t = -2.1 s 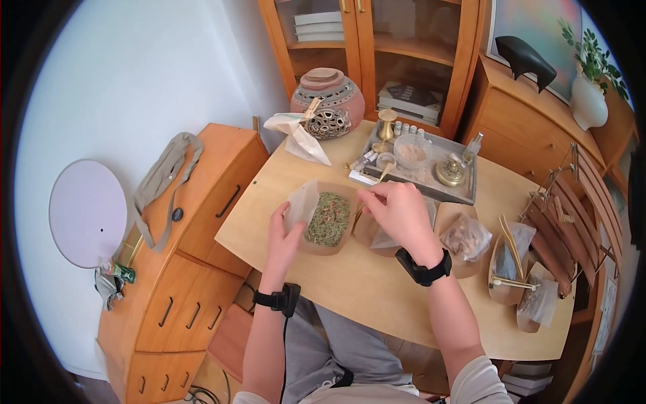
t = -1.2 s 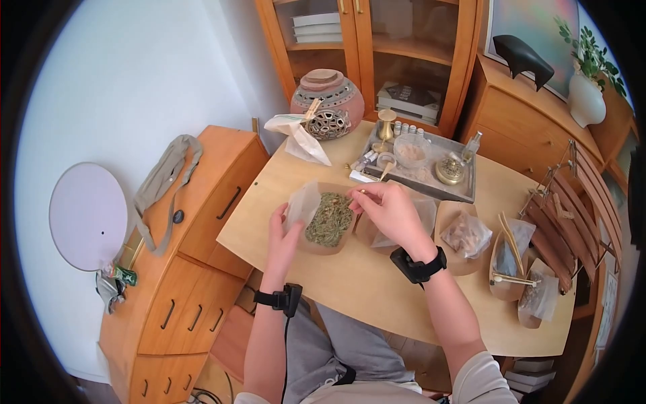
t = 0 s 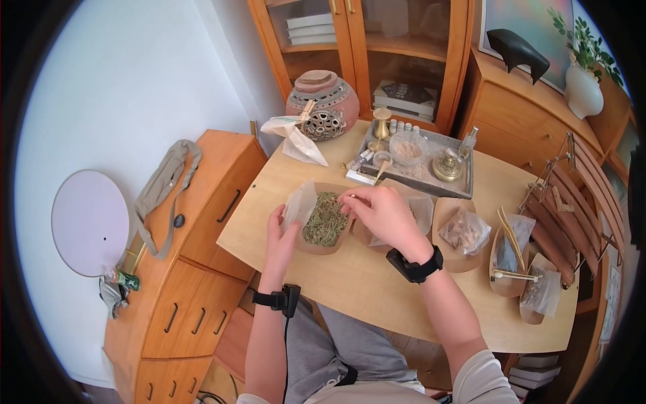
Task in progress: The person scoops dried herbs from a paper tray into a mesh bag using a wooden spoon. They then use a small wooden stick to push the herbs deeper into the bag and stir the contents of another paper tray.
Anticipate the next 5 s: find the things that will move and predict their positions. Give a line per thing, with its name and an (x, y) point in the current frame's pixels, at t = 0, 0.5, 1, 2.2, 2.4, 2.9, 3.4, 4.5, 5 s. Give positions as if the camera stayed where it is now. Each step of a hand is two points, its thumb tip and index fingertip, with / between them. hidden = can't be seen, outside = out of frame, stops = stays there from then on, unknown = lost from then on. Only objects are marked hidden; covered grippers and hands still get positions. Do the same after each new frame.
thin brass spoon: (349, 207) (335, 213) (341, 211) (373, 254) (374, 264) stops
curved wooden tongs: (511, 237) (511, 237) (511, 237) (511, 237) (511, 237) (511, 237) (507, 226) (334, 220) (336, 221)
right hand: (349, 201)/(344, 199) (338, 213)/(332, 214) (342, 211)/(337, 208) (385, 253)/(380, 253) (398, 273)/(393, 266) (420, 286)/(416, 274) (507, 242)/(516, 232) (347, 212)/(347, 212) (348, 220)/(353, 217)

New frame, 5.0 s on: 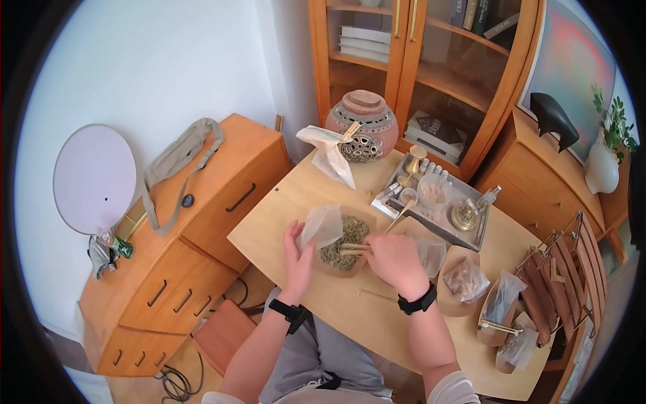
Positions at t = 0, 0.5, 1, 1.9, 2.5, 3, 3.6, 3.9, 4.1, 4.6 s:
curved wooden tongs: (356, 248) (357, 236) (356, 238) (378, 232) (362, 240) (347, 234) (355, 245) (358, 243) (368, 231) (361, 221)
right hand: (368, 250)/(373, 248) (367, 240)/(378, 246) (365, 243)/(372, 244) (393, 235)/(397, 238) (368, 242)/(379, 246) (356, 237)/(364, 238) (369, 247)/(370, 249) (372, 243)/(374, 245) (379, 235)/(387, 239) (370, 229)/(379, 233)

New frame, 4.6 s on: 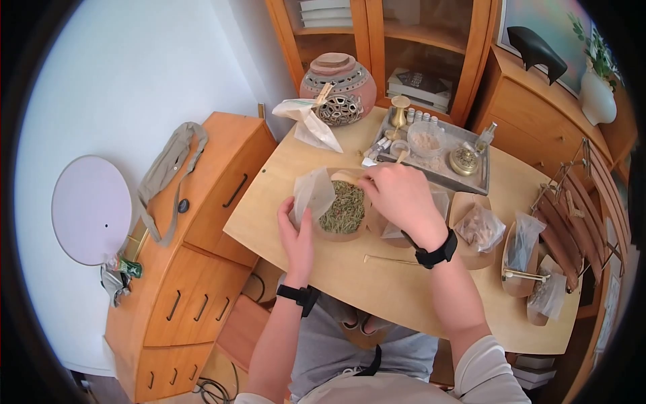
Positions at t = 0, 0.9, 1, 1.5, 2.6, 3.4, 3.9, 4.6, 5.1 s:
curved wooden tongs: (348, 179) (350, 197) (353, 195) (334, 194) (357, 195) (364, 204) (356, 213) (352, 182) (359, 198)
right hand: (361, 186)/(371, 189) (359, 198)/(369, 199) (364, 195)/(372, 197) (349, 196)/(356, 194) (372, 194)/(377, 196) (379, 203)/(381, 201) (372, 206)/(372, 207) (370, 185)/(370, 185) (369, 199)/(379, 200)

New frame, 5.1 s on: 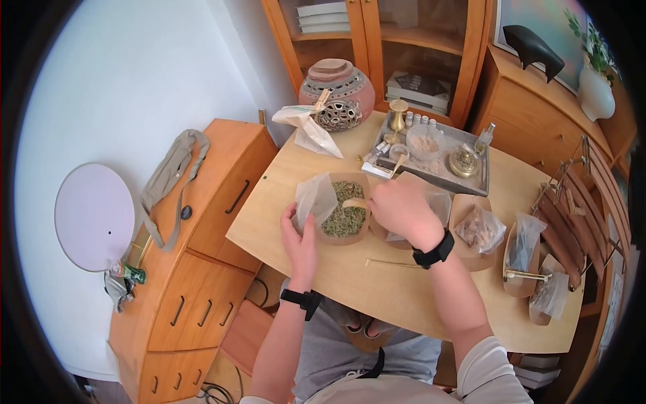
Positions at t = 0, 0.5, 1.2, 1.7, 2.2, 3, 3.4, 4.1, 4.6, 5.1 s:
curved wooden tongs: (358, 203) (339, 228) (346, 190) (360, 202) (348, 216) (346, 193) (362, 212) (361, 197) (339, 194) (361, 218)
right hand: (369, 203)/(378, 204) (355, 225)/(359, 226) (362, 191)/(369, 194) (375, 200)/(380, 202) (360, 214)/(366, 214) (364, 197)/(369, 198) (380, 214)/(385, 217) (377, 201)/(383, 203) (357, 197)/(364, 197) (374, 217)/(373, 214)

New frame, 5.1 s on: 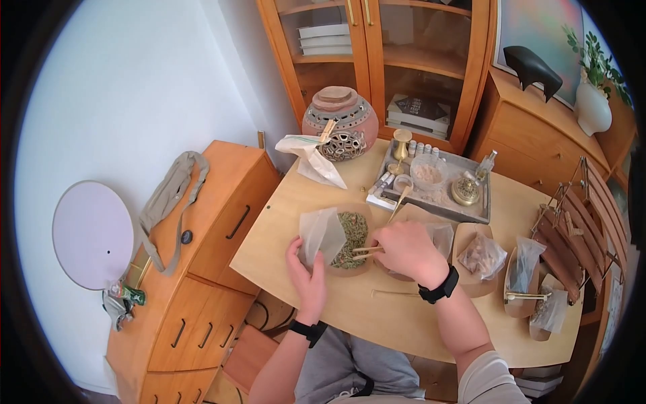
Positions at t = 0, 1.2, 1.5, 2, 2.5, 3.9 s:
curved wooden tongs: (367, 251) (363, 243) (360, 229) (371, 223) (360, 243) (353, 252)
right hand: (381, 251)/(379, 247) (380, 241)/(383, 241) (378, 233)/(380, 230) (387, 227)/(391, 230) (373, 241)/(378, 242) (369, 250)/(371, 252)

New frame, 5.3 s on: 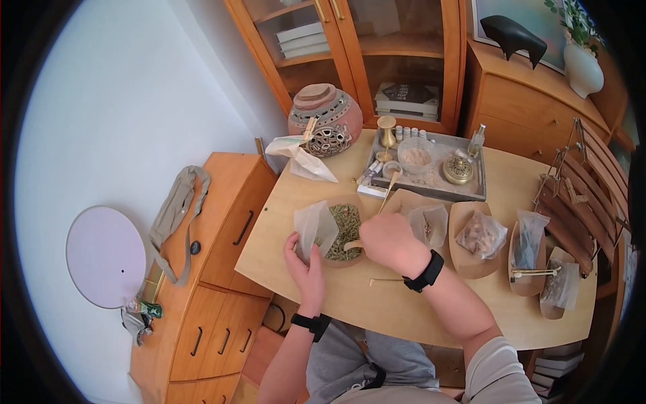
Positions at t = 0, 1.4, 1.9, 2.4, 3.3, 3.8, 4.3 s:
curved wooden tongs: (354, 244) (337, 242) (344, 225) (340, 238) (342, 212) (347, 241) (348, 239)
right hand: (371, 242)/(374, 242) (350, 242)/(354, 235) (362, 228)/(364, 228) (356, 236)/(360, 238) (357, 218)/(364, 215) (363, 240)/(367, 241) (363, 235)/(367, 234)

